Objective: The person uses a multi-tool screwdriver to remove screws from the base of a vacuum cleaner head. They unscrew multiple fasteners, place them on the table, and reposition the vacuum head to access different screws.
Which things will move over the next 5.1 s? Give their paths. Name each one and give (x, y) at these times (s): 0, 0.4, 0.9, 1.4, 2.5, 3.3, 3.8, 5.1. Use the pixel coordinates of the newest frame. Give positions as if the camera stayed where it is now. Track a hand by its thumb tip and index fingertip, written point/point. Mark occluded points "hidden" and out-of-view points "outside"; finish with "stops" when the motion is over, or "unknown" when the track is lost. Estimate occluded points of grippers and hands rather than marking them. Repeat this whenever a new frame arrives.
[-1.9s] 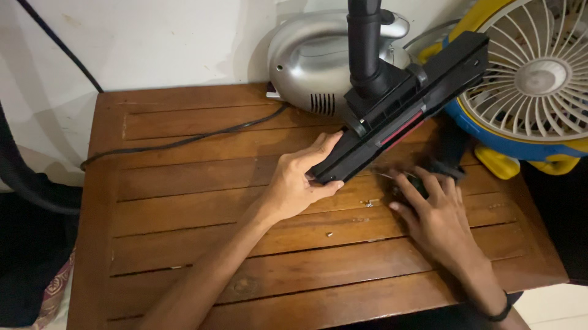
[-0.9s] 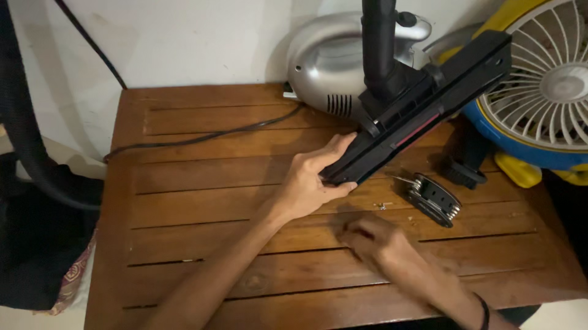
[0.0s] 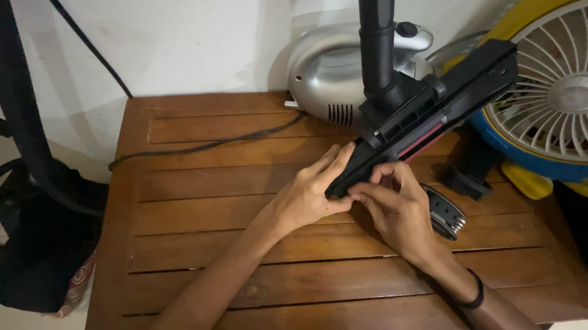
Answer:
black vacuum floor head with tube: (422, 119) (424, 116) (424, 114) (437, 105) (432, 95) (419, 97) (420, 96) (425, 94)
black folding multi-tool: (443, 213) (443, 213) (443, 213) (443, 213) (443, 213) (488, 228) (465, 243) (399, 220)
small silver screw: (350, 193) (350, 191) (352, 192) (366, 182) (363, 178) (355, 179) (356, 179) (362, 181)
left hand: (352, 201)/(350, 143) (355, 197)/(354, 142) (358, 200)/(356, 142) (369, 184)/(371, 134) (367, 181)/(363, 130) (359, 184)/(355, 131) (360, 183)/(356, 131) (364, 188)/(363, 132)
right hand: (357, 199)/(355, 189) (358, 194)/(356, 182) (356, 194)/(359, 183) (370, 184)/(374, 171) (430, 190)/(438, 171) (491, 209)/(471, 199) (462, 222)/(453, 199) (370, 226)/(380, 195)

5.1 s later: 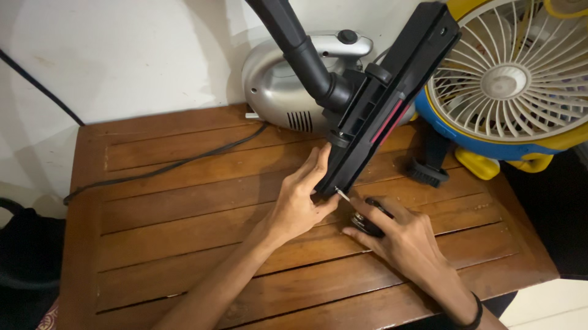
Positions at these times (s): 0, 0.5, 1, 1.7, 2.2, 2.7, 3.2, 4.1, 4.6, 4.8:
black folding multi-tool: (369, 217) (370, 216) (371, 234) (373, 213) (366, 220) (378, 226) (368, 213) (372, 224) (369, 209) (368, 208)
left hand: (340, 196)/(331, 141) (338, 192)/(329, 141) (337, 194)/(334, 147) (339, 192)/(332, 143) (338, 191)/(332, 143) (337, 188)/(330, 140) (332, 189)/(327, 141) stops
right hand: (349, 232)/(356, 201) (346, 226)/(353, 201) (358, 208)/(355, 210) (362, 223)/(352, 195) (349, 221)/(353, 197) (356, 227)/(368, 204) (351, 220)/(346, 195) (343, 222)/(357, 205) (351, 219)/(346, 193) (351, 219)/(344, 192)

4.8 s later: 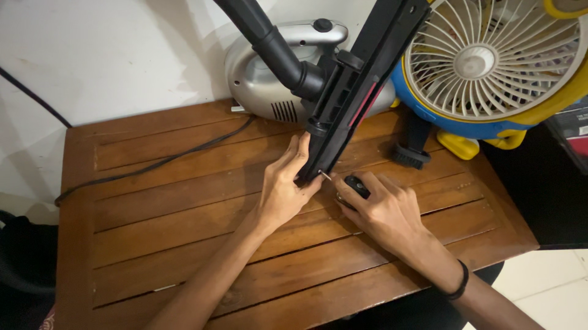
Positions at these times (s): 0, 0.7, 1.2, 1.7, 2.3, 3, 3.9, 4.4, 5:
black folding multi-tool: (355, 192) (360, 216) (359, 191) (353, 189) (357, 219) (349, 192) (345, 190) (356, 201) (347, 187)
right hand: (343, 204)/(334, 178) (334, 198)/(328, 179) (347, 204)/(341, 175) (353, 199)/(330, 171) (336, 192)/(330, 187) (336, 203)/(332, 178) (343, 204)/(329, 174) (329, 201)/(330, 184) (338, 200)/(328, 173)

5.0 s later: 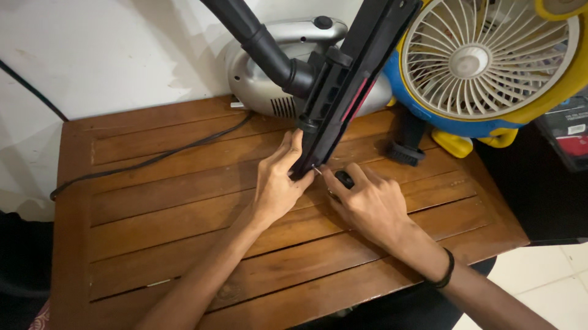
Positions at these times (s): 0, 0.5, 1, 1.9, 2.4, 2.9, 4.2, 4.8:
black folding multi-tool: (343, 183) (336, 193) (348, 196) (339, 190) (340, 198) (339, 182) (336, 185) (330, 190)
right hand: (334, 196)/(325, 169) (319, 194)/(328, 176) (332, 201)/(338, 177) (318, 188)/(322, 178) (325, 202)/(329, 181) (330, 195)/(326, 170) (325, 195)/(325, 172) (315, 190)/(325, 175)

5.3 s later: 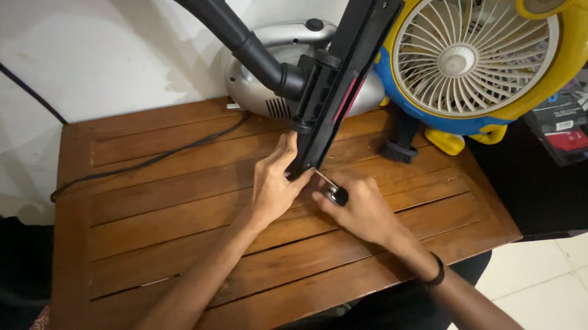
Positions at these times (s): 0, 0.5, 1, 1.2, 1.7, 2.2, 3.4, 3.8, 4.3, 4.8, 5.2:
black vacuum floor head with tube: (339, 82) (338, 81) (335, 81) (338, 82) (333, 82) (329, 83) (329, 83) (326, 83) (329, 81) (321, 81) (320, 82)
black folding multi-tool: (337, 195) (332, 184) (330, 182) (326, 189) (339, 198) (331, 187) (338, 195) (332, 188) (343, 210) (338, 200) (330, 190)
right hand: (319, 195)/(325, 188) (324, 196)/(325, 174) (316, 193)/(322, 169) (309, 189)/(317, 179) (314, 196)/(318, 187) (323, 196)/(322, 176) (325, 199)/(332, 183) (321, 197)/(322, 174) (319, 172)/(314, 179) (326, 205)/(329, 180) (322, 201)/(320, 172)

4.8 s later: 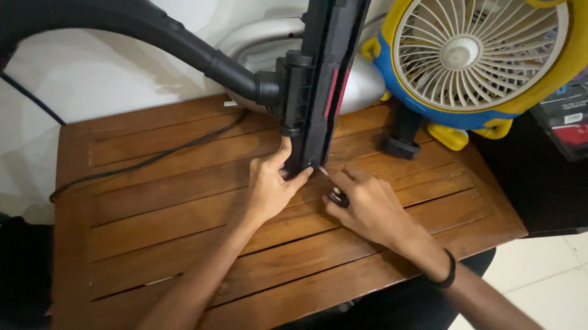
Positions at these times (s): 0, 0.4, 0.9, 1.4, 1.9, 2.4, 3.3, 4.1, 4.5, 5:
black folding multi-tool: (340, 196) (332, 186) (331, 188) (344, 210) (335, 183) (345, 206) (338, 184) (344, 207) (341, 190) (340, 183)
left hand: (310, 167)/(291, 124) (307, 170)/(291, 127) (309, 172)/(295, 133) (312, 169)/(297, 128) (312, 169)/(297, 129) (313, 168)/(299, 128) (313, 169)/(298, 130) (317, 166)/(304, 131) (315, 167)/(299, 130) (313, 168)/(297, 130)
right hand: (328, 202)/(330, 177) (324, 198)/(322, 168) (324, 197)/(325, 173) (327, 176)/(320, 182) (332, 194)/(327, 168) (324, 168)/(316, 174) (335, 198)/(328, 168) (331, 168)/(317, 177) (335, 202)/(328, 173) (336, 194)/(326, 166)

